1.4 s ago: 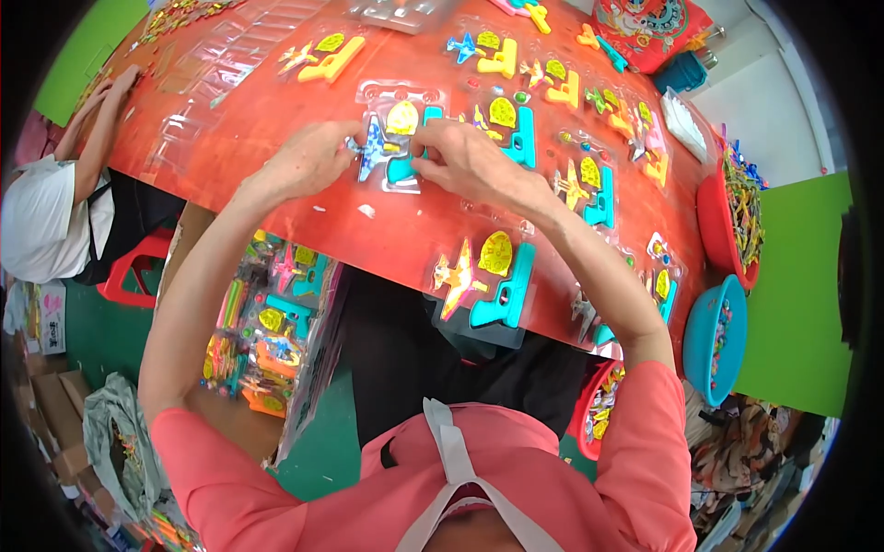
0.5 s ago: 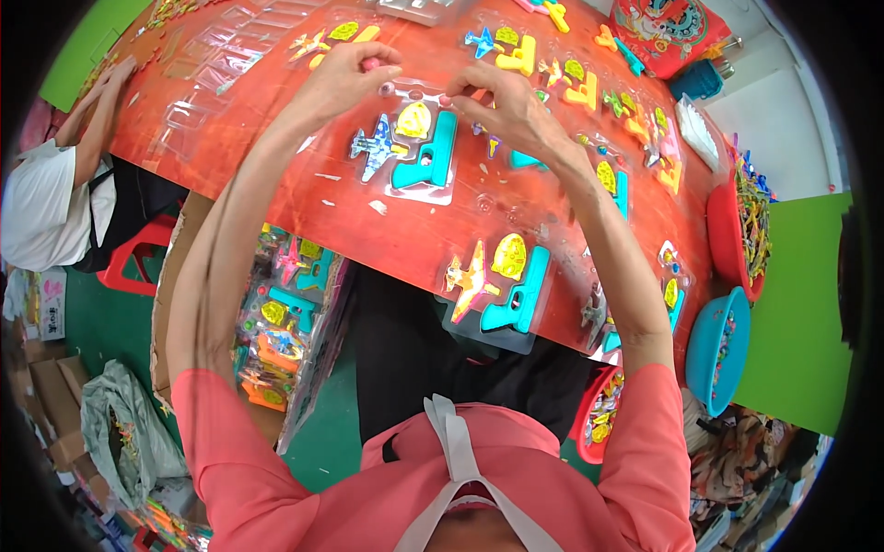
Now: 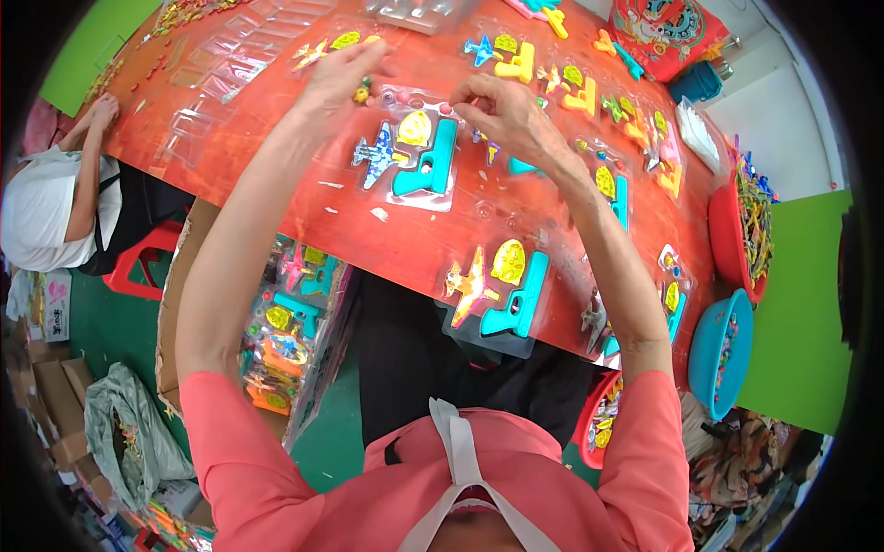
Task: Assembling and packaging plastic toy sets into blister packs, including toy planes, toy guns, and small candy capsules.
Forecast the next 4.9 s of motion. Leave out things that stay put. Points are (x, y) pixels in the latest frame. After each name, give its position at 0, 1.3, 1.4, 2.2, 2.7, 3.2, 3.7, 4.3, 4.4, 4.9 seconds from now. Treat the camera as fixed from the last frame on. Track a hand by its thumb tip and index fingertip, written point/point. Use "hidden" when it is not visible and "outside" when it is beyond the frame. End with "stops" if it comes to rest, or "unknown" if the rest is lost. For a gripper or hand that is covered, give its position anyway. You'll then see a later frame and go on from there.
blister pack with yellow-orange gun: (336, 48) (327, 56) (327, 54) (302, 127) stops
handful of small colored balls: hidden hidden hidden hidden hidden (357, 59) (323, 57) (323, 59) (324, 60) (327, 81)
left hand: (390, 52)/(395, 58) (378, 81)/(370, 53) (342, 84)/(338, 59) (272, 177)/(256, 149) (229, 136)/(225, 130) (232, 143)/(227, 135) stops
right hand: (459, 109)/(457, 106) (701, 173)/(686, 171) (758, 264)/(749, 260) (750, 316)/(746, 309) (566, 105)/(559, 116) (341, 68)/(361, 73) (313, 71)/(334, 69) (314, 67)/(340, 61) (316, 68)/(341, 61) (320, 59)/(334, 55)

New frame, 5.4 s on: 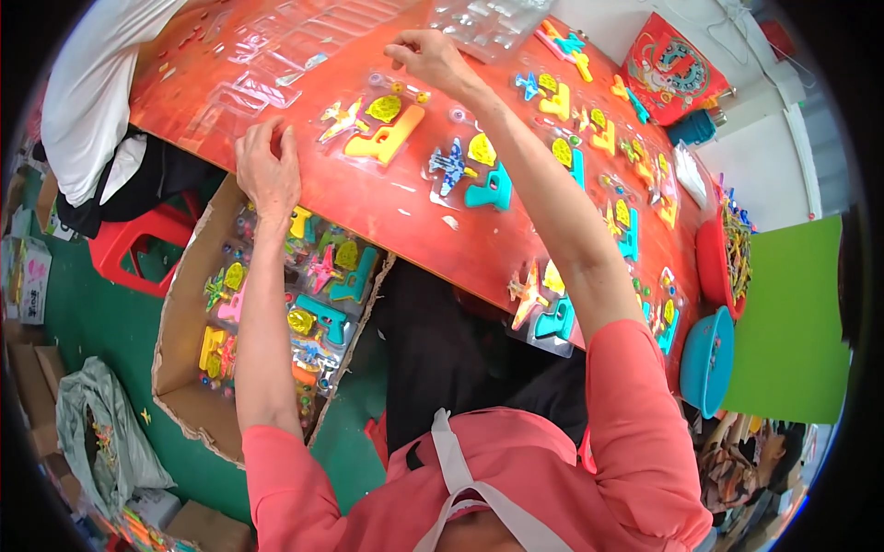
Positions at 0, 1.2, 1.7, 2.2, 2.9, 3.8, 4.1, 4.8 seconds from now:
handful of small green and red balls: hidden hidden hidden hidden hidden (601, 243) (561, 241) (561, 241)
left hand: (291, 128)/(281, 118) (307, 226)/(298, 206) (461, 324)/(457, 305) (456, 321)/(449, 302) (479, 336)/(476, 324) (474, 354)/(474, 343) stops
right hand: (389, 51)/(394, 54) (708, 372)/(711, 370) (669, 382)/(675, 376) (674, 383)/(678, 378) (713, 353)/(713, 354) (579, 244)/(581, 229) (559, 222)/(561, 214) (603, 206)/(608, 196)

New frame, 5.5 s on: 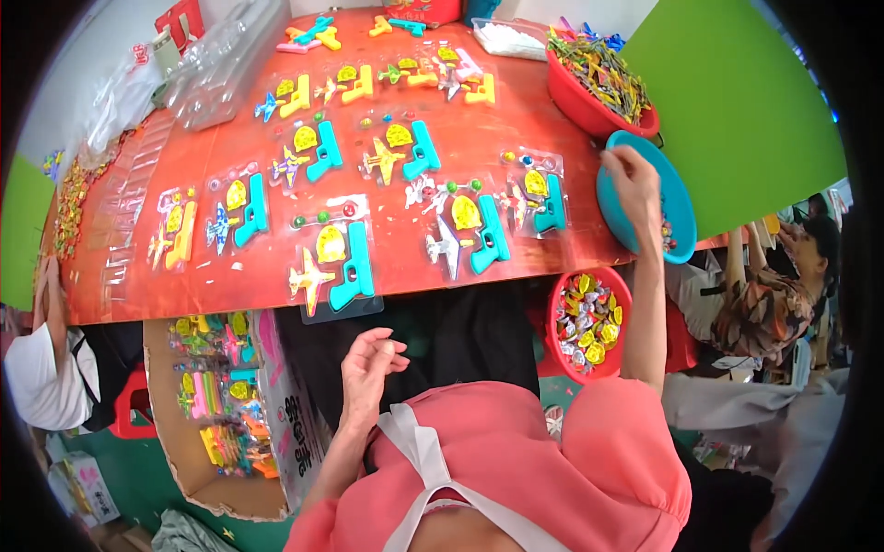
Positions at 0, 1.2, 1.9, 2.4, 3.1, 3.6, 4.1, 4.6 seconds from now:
blister pack with pink gun: (454, 65) (489, 77) (524, 252) (560, 328) (576, 343) (546, 348) (509, 365) (464, 377)
pair of small pink balls: hidden hidden hidden hidden hidden (555, 300) (517, 305) (471, 311)
small blue-white ball: hidden hidden hidden hidden hidden hidden (497, 295) (420, 313)
left hand: (389, 345)/(392, 332) (458, 265)/(467, 254) (490, 243)/(494, 215) (529, 322)/(534, 297) (547, 335)/(554, 307) (516, 350)/(524, 319) (478, 370)/(485, 332) (439, 379)/(444, 338)
right hand: (607, 155)/(608, 154) (519, 90)/(519, 97) (594, 242)/(590, 246) (634, 205)/(633, 202) (587, 280)/(593, 263) (648, 215)/(649, 199) (493, 317)/(493, 290) (491, 295)/(492, 272)

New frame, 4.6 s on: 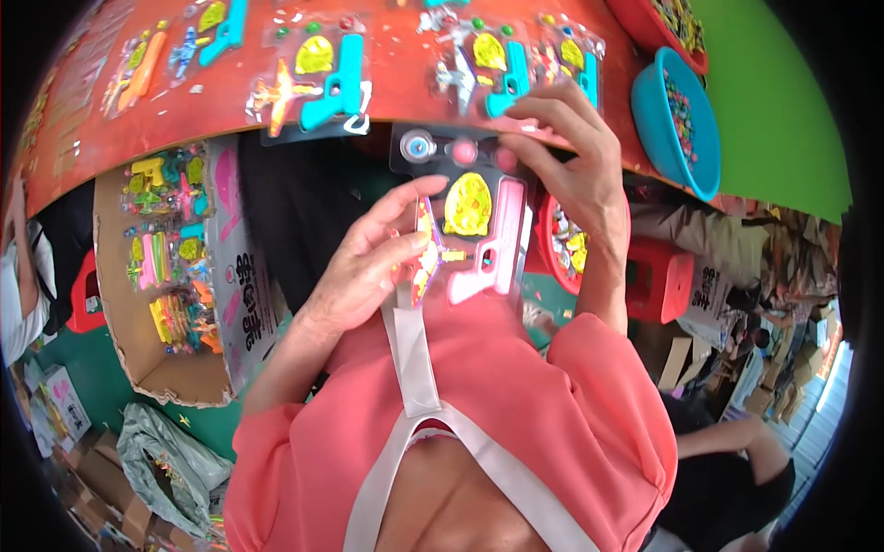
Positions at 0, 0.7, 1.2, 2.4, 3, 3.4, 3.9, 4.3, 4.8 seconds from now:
blister pack with pink gun: (467, 228) (223, 226) (242, 164) hidden hidden hidden hidden hidden hidden
blister pack with teal gun and yellow-pink plane: (312, 79) (312, 79) (340, 66) (308, 189) (326, 193) (328, 192) (331, 192) (333, 185) (348, 159)
handful of small green and red balls: (312, 28) (312, 28) (333, 20) (274, 128) (299, 126) (299, 127) (303, 128) (306, 118) hidden
pair of small pink balls: (483, 155) (199, 165) (222, 106) hidden hidden hidden hidden hidden hidden
small blue-white ball: (417, 145) (162, 202) (182, 136) hidden hidden hidden hidden hidden hidden
left hand: (426, 233)/(440, 185) (175, 242)/(192, 207) (189, 168)/(213, 142) (278, 208)/(269, 175) (295, 208)/(284, 173) (296, 209)/(283, 174) (296, 207)/(287, 173) (295, 199)/(285, 164) (304, 159)/(303, 131)
right hand: (511, 142)/(519, 114) (381, 112)/(396, 77) (415, 92)/(406, 69) (364, 127)/(369, 99) (307, 139)/(300, 73) (346, 119)/(346, 78) (342, 126)/(338, 98) (342, 108)/(331, 91) (295, 107)/(272, 91)

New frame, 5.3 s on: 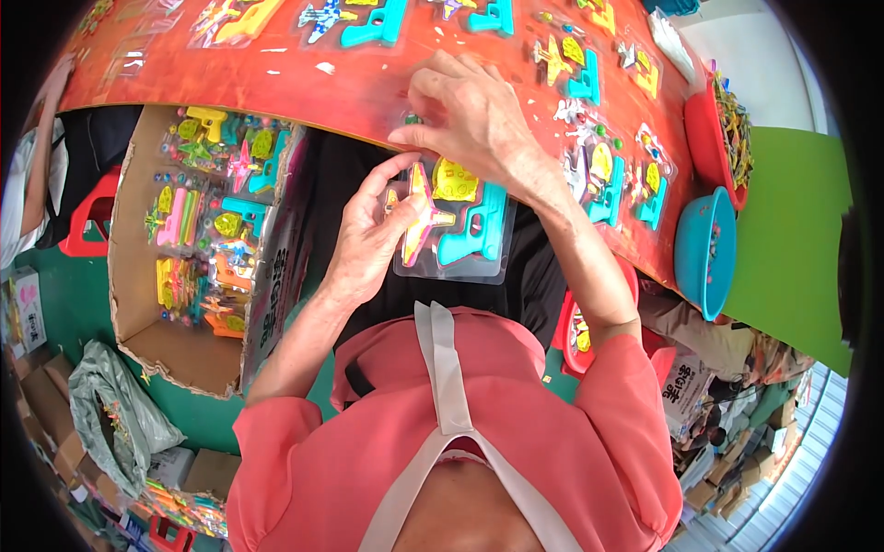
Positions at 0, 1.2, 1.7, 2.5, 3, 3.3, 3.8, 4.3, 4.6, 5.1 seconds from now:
blister pack with teal gun and yellow-pink plane: (454, 204) (439, 97) (452, 100) (452, 100) (452, 100) (452, 100) (452, 100) (452, 100) hidden hidden
blister pack with teal gun and white-purple plane: (597, 177) (581, 173) (569, 232) (543, 291) (543, 290) (546, 295) (534, 294) (535, 216) (477, 97) (464, 95)
left hand: (423, 193)/(419, 160) (416, 76)/(403, 35) (523, 210)/(533, 223) (528, 262)/(532, 235) (524, 263)/(529, 234) (532, 268)/(536, 239) (520, 269)/(526, 240) (508, 179)/(506, 155) (439, 58)/(432, 35) (557, 171)/(554, 143)
right hand: (403, 141)/(425, 110) (604, 214)/(608, 206) (587, 270)/(592, 260) (563, 263)/(583, 234) (595, 268)/(616, 243) (560, 263)/(599, 224) (545, 239)/(571, 194) (578, 218)/(593, 173) (538, 111)/(550, 77) (652, 212)/(665, 203)

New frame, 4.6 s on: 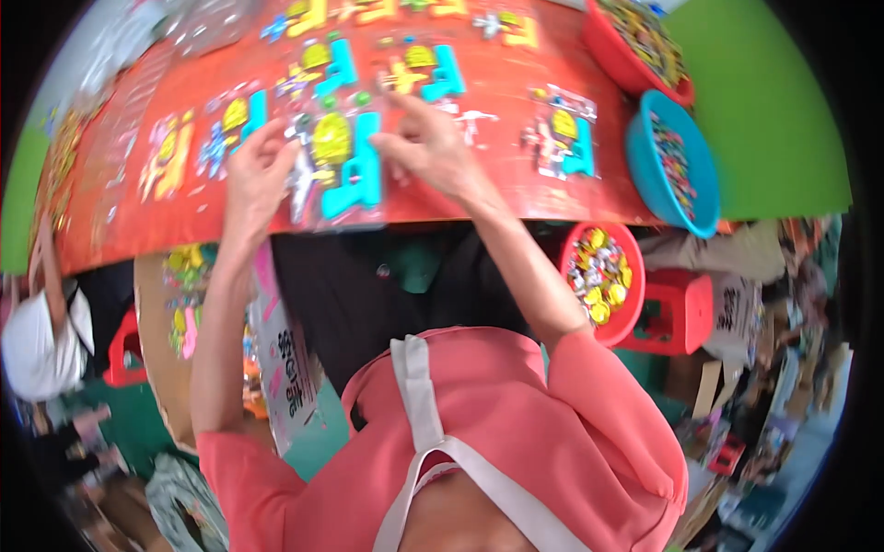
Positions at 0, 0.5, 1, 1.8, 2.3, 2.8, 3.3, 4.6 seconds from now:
blister pack with teal gun and red-white plane: (561, 137) (553, 140) (532, 219) (467, 299) (474, 306) stops
small yellow ball: (539, 94) (531, 95) (501, 158) (417, 243) (430, 248) (430, 248) (431, 248) (437, 243)
left hand: (296, 146)/(288, 127) (403, 188)/(403, 162) (468, 203)/(496, 207) (415, 280)/(420, 243) (425, 286)/(428, 247) stops
right hand: (383, 142)/(390, 102) (585, 157)/(597, 140) (572, 237)/(575, 207) (532, 247)/(532, 222) (485, 266)/(500, 233) (500, 256)/(512, 230) (511, 261)/(502, 240) (455, 259)/(464, 247)

